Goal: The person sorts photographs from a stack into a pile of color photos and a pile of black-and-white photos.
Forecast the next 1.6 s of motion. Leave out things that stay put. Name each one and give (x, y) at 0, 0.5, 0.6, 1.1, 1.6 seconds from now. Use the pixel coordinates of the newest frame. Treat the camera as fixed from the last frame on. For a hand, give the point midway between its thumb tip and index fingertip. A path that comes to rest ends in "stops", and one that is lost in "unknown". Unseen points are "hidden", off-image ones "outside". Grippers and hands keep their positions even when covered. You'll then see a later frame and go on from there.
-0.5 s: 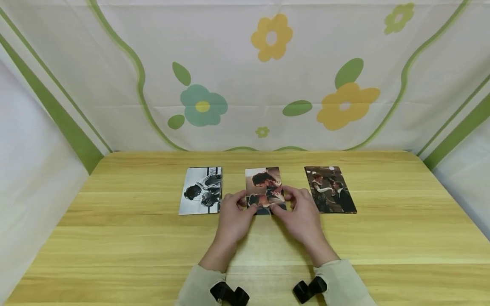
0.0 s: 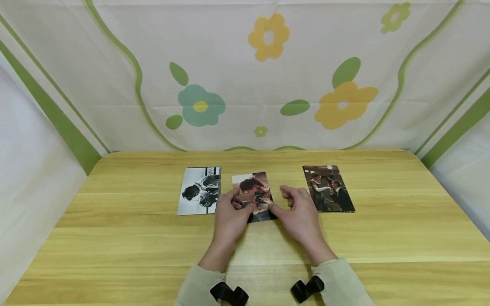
color photo of a couple in reddish tones: (255, 197) (262, 197) (263, 197) (265, 191) (263, 182)
left hand: (248, 199) (254, 196) (252, 193) (248, 190) (244, 182)
right hand: (276, 197) (273, 200) (274, 200) (278, 195) (281, 185)

